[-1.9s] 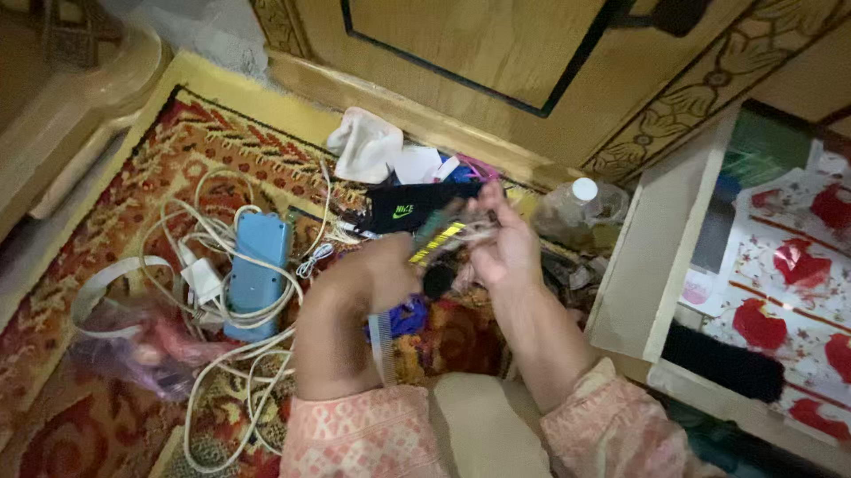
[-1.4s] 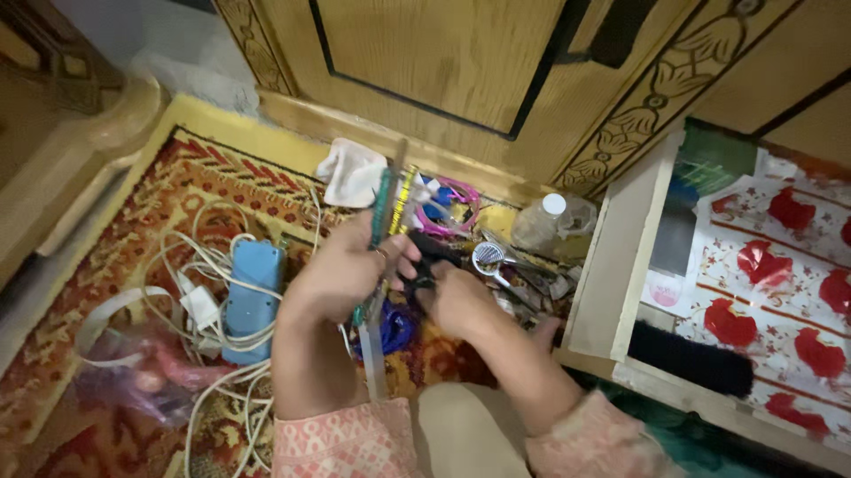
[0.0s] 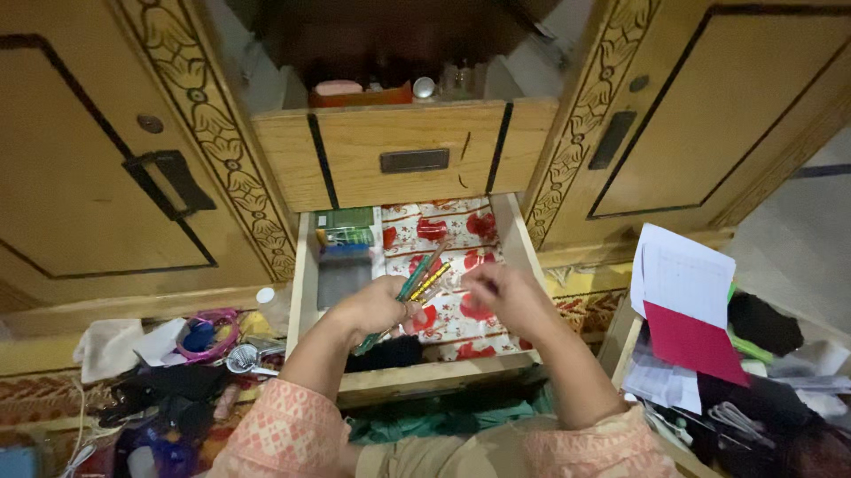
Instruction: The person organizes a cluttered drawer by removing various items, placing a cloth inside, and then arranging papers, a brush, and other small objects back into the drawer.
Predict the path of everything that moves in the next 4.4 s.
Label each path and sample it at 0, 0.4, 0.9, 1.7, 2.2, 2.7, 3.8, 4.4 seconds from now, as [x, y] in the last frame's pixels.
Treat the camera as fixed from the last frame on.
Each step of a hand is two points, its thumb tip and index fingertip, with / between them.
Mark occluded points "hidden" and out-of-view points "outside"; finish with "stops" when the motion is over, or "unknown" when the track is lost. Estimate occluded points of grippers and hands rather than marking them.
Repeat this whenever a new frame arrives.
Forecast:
bunch of pens and pencils: [410, 292] [443, 308] [449, 309] [440, 302] [438, 299] [420, 270] [434, 259] [459, 266]
left hand: [417, 310]/[424, 311] [453, 306]/[464, 303] [463, 298]/[479, 286] [453, 303]/[459, 293] [450, 286]/[465, 286] [404, 237]/[417, 227] [435, 280]/[439, 279] [465, 265]/[470, 269]
right hand: [474, 293]/[473, 290] [486, 241]/[445, 241] [470, 268]/[467, 268] [498, 265]/[502, 272] [496, 269]/[493, 268] [456, 274]/[459, 270] [456, 277]/[456, 264] [469, 290]/[469, 273]

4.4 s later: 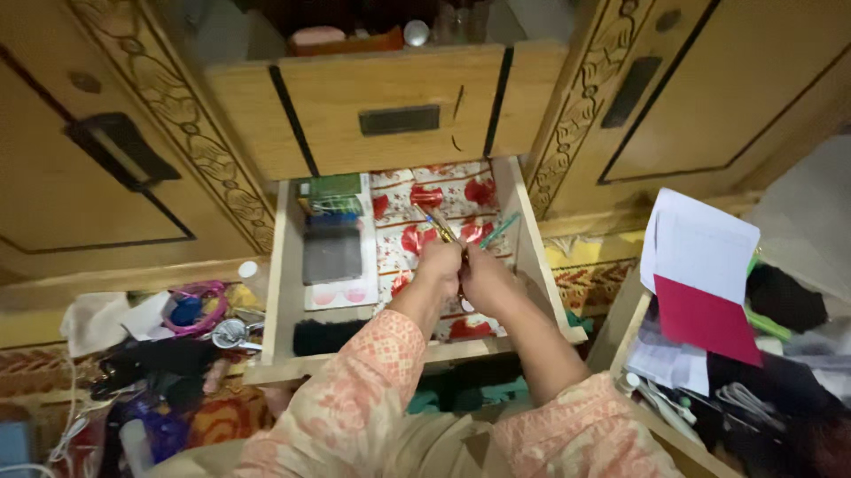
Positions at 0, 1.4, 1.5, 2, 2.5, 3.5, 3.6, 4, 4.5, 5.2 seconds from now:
bunch of pens and pencils: [455, 242] [330, 315] [329, 317] [332, 308] [333, 303] [320, 309] stops
silver metal squeezer: [238, 337] [238, 337] [238, 337] [238, 337] [238, 337] [238, 337] [238, 337] [184, 330] [94, 318] [89, 330]
large brass-handled scissors: hidden hidden [248, 320] [248, 320] [248, 320] [248, 320] [248, 320] [248, 320] [248, 320] [177, 315]
left hand: [463, 239]/[468, 243] [294, 290]/[301, 276] [301, 296]/[308, 284] [288, 301]/[307, 297] [303, 309]/[305, 316] [104, 381]/[106, 357] [98, 378]/[100, 357] [147, 372]/[145, 353] [148, 358]/[138, 334] [123, 365]/[119, 353]
right hand: [464, 270]/[464, 251] [378, 304]/[356, 296] [375, 310]/[354, 303] [377, 309]/[369, 302] [379, 306]/[364, 299] [181, 295]/[178, 281] [175, 319]/[187, 313] [238, 346]/[237, 330] [60, 326]/[75, 290] [241, 328]/[243, 320]

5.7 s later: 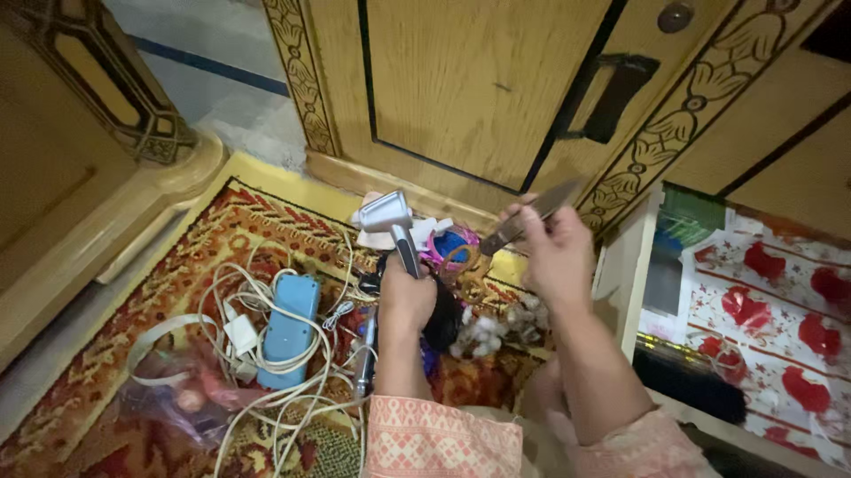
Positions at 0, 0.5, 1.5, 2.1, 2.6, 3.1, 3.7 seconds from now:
silver metal squeezer: [396, 234] [382, 242] [773, 314] [764, 342] [764, 354] outside [828, 328]
large brass-handled scissors: [500, 238] [516, 224] outside [803, 382] [836, 387] outside hidden
left hand: [423, 275]/[413, 257] [430, 267]/[429, 249] [809, 382]/[803, 372] [791, 406]/[776, 391] [796, 422]/[781, 395] [848, 391]/outside [823, 383]/[798, 347]
right hand: [524, 209]/[519, 201] [569, 190]/[561, 187] outside [789, 408]/[795, 405] [824, 396]/[819, 392] outside outside/[825, 309]

